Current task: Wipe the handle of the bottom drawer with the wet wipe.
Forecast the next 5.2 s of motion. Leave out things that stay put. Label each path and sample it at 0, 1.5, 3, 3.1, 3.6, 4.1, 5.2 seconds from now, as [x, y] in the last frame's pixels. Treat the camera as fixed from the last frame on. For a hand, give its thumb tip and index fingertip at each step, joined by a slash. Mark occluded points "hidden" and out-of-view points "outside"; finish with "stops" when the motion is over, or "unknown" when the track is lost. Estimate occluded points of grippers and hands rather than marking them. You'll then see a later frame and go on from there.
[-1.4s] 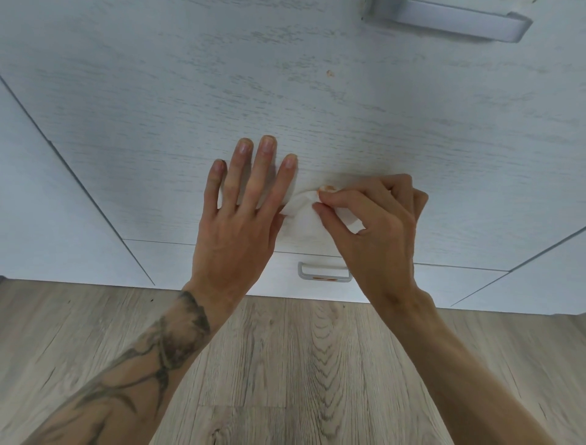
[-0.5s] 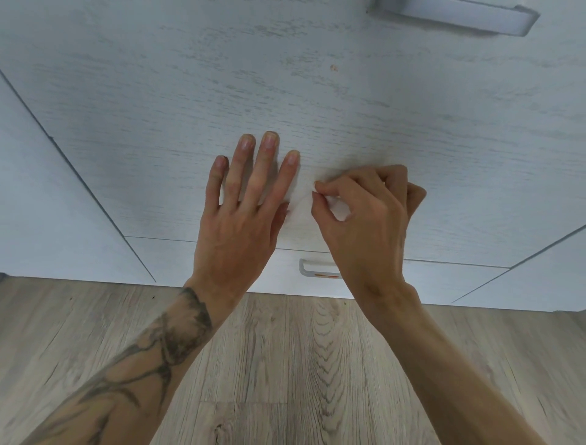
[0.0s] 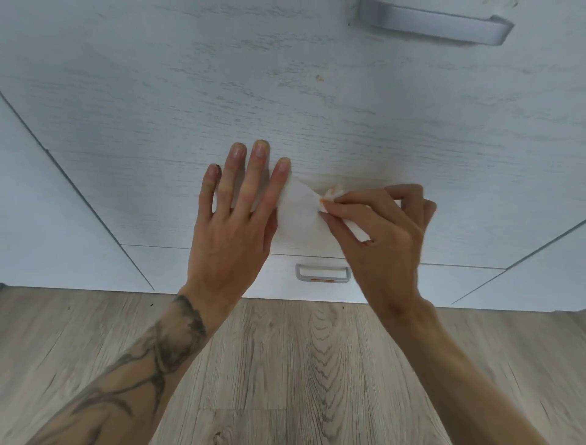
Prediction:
white wet wipe: [309, 211] [378, 211] [358, 273] [349, 292] [328, 281] [319, 282] [313, 275]
left hand: [266, 203]/[267, 158] [272, 204]/[264, 157] [267, 248]/[259, 205] stops
right hand: [329, 203]/[333, 203] [394, 219]/[399, 211] [383, 277]/[380, 263] [371, 289]/[367, 277] [333, 289]/[334, 277] [334, 281]/[334, 274] [323, 280]/[323, 275]

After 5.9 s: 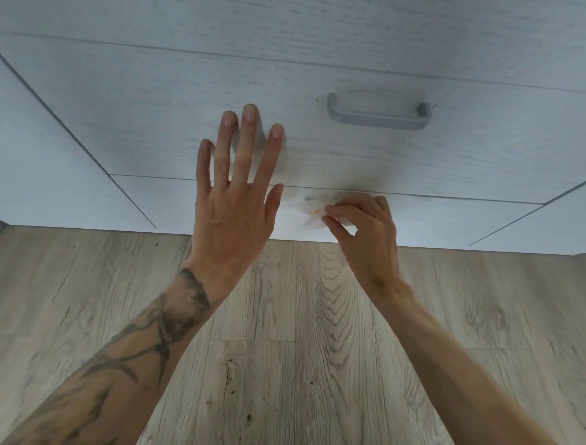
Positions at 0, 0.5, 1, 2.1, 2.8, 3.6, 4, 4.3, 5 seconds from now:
white wet wipe: [312, 213] [303, 208] [299, 204] [299, 202] [299, 202] [349, 217] [354, 219] stops
right hand: [328, 219]/[329, 211] [315, 215]/[316, 213] [311, 206]/[309, 210] [311, 203]/[312, 213] [307, 203]/[309, 212] [360, 216]/[360, 215] [368, 213]/[369, 206] [365, 222]/[370, 210] [369, 219]/[372, 208]

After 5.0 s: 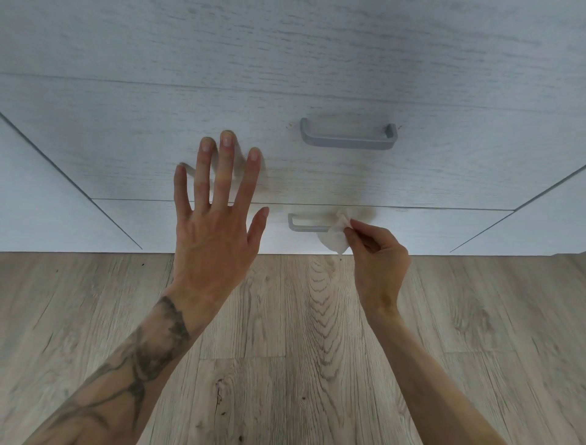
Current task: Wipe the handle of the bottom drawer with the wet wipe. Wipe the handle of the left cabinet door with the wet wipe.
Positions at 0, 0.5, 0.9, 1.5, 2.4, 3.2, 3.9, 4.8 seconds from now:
white wet wipe: [336, 233] [334, 233] [325, 243] [274, 234] hidden hidden hidden hidden
right hand: [350, 231]/[353, 221] [349, 230]/[348, 218] [339, 239]/[338, 229] [290, 230]/[286, 221] unknown

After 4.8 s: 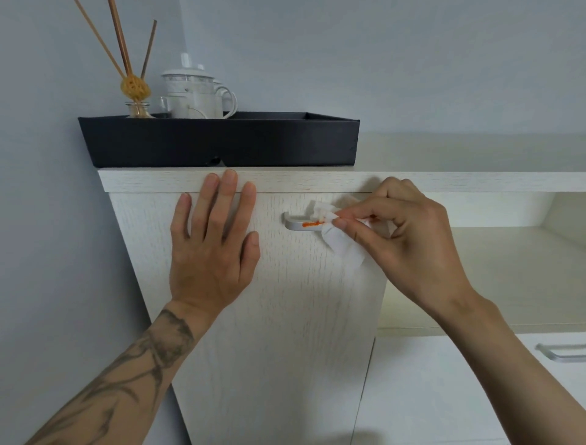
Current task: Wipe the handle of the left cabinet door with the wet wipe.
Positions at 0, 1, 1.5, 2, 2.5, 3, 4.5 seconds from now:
white wet wipe: [337, 231] [306, 231] [299, 229] [296, 226] [295, 228] [316, 227] [350, 233]
right hand: [339, 222]/[338, 215] [303, 223]/[299, 217] [301, 223]/[302, 219] [287, 215]/[289, 222] [299, 220]/[300, 221] [324, 224]/[324, 215] [363, 233]/[364, 224]

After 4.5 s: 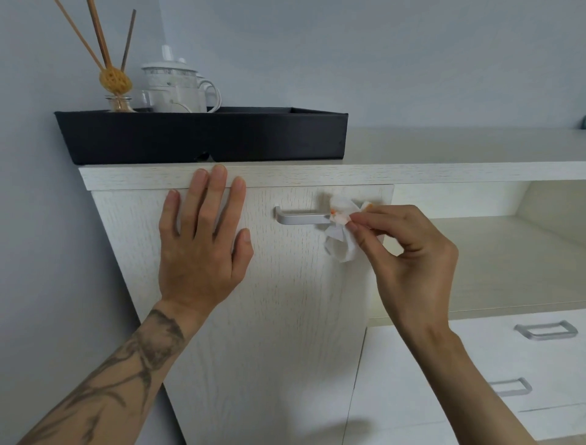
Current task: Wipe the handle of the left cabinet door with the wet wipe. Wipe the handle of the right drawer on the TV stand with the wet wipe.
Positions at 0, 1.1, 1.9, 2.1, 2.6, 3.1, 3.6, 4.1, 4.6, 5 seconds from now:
white wet wipe: [342, 226] [340, 214] outside hidden hidden hidden hidden hidden hidden hidden
left hand: [239, 224]/[228, 178] [237, 223]/[227, 175] outside unknown
right hand: [354, 225]/[356, 216] [353, 217]/[350, 212] outside unknown

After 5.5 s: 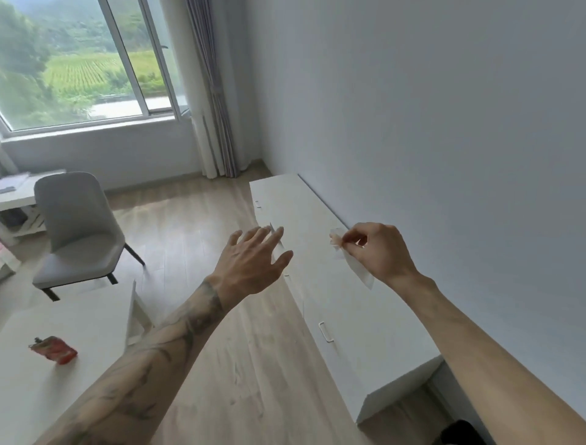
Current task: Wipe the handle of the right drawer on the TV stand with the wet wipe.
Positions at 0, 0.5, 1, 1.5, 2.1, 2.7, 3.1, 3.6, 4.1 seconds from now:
white wet wipe: [348, 253] [326, 230] [328, 262] [323, 316] [324, 339] stops
left hand: [290, 249]/[281, 223] [290, 213]/[296, 199] [310, 245]/[320, 237] [319, 295]/[329, 289] [316, 308]/[324, 298] stops
right hand: [338, 242]/[343, 245] [327, 224]/[328, 225] [330, 255]/[330, 258] [326, 314]/[325, 315] [326, 340]/[325, 338] stops

